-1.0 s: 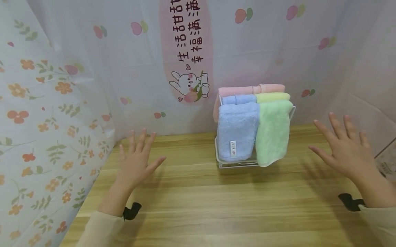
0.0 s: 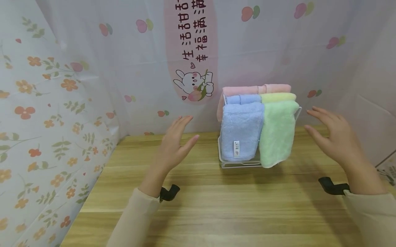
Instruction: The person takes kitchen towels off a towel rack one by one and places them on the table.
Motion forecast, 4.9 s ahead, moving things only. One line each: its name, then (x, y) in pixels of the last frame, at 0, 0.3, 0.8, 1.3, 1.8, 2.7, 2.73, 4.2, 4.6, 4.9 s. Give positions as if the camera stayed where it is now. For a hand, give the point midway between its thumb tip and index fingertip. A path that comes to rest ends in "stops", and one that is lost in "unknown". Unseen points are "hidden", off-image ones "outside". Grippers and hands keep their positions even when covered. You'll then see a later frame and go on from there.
blue towel with white label: (241, 131) (241, 131) (241, 131) (241, 131) (243, 130) (240, 128) (240, 128) (243, 112) (240, 103) (228, 95)
left hand: (198, 126) (210, 122) (224, 120) (231, 121) (234, 118) (235, 114) (235, 113) (232, 94) (226, 86) (210, 81)
right hand: (310, 119) (306, 113) (302, 110) stops

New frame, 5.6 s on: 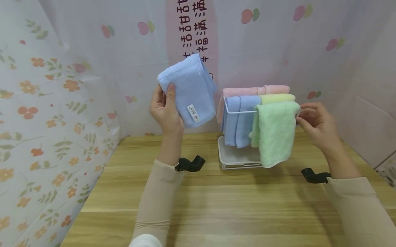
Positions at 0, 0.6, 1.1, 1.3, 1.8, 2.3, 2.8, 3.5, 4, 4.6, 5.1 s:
blue towel with white label: (191, 91) (179, 115) (167, 131) (160, 135) (153, 143) (151, 149) (152, 150) (151, 153) stops
left hand: (172, 79) (168, 101) (157, 115) (151, 118) (144, 126) (144, 134) (145, 137) (143, 144) (144, 136) (167, 124) (202, 127)

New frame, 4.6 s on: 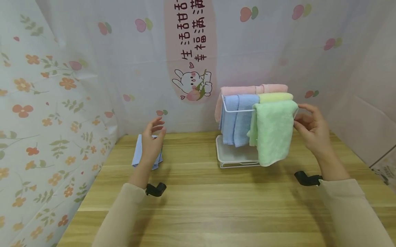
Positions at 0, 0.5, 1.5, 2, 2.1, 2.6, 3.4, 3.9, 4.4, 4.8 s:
green towel: (275, 132) (275, 132) (275, 132) (275, 132) (275, 131) (276, 131) (274, 122) (260, 123) (249, 119) (240, 116)
left hand: (165, 123) (200, 125) (257, 120) (267, 111) (271, 109) (277, 110) (272, 103) (254, 104) (239, 102) (228, 100)

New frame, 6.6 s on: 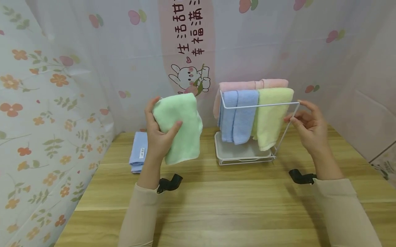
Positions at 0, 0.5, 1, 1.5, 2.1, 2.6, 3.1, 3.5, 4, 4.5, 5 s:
left hand: (171, 108) (168, 119) (167, 128) (165, 128) (165, 133) (164, 135) (161, 140) (161, 141) (162, 141) (167, 132) (185, 115)

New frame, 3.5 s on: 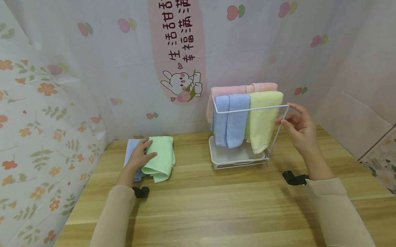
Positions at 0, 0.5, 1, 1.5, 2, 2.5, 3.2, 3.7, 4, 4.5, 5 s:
left hand: (155, 147) (156, 147) (160, 137) (177, 120) (201, 101) (218, 96) (231, 100) (232, 100) (232, 100) (231, 97) (229, 94)

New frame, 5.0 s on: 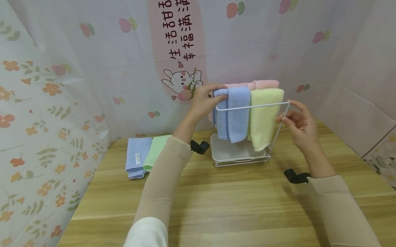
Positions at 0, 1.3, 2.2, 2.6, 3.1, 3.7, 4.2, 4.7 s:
blue towel with woven band: (232, 114) (229, 96) (215, 83) (203, 79) (182, 85) (179, 121) (180, 149) (182, 161)
left hand: (229, 92) (217, 74) (190, 68) (176, 67) (157, 71) (162, 100) (171, 127) (178, 137)

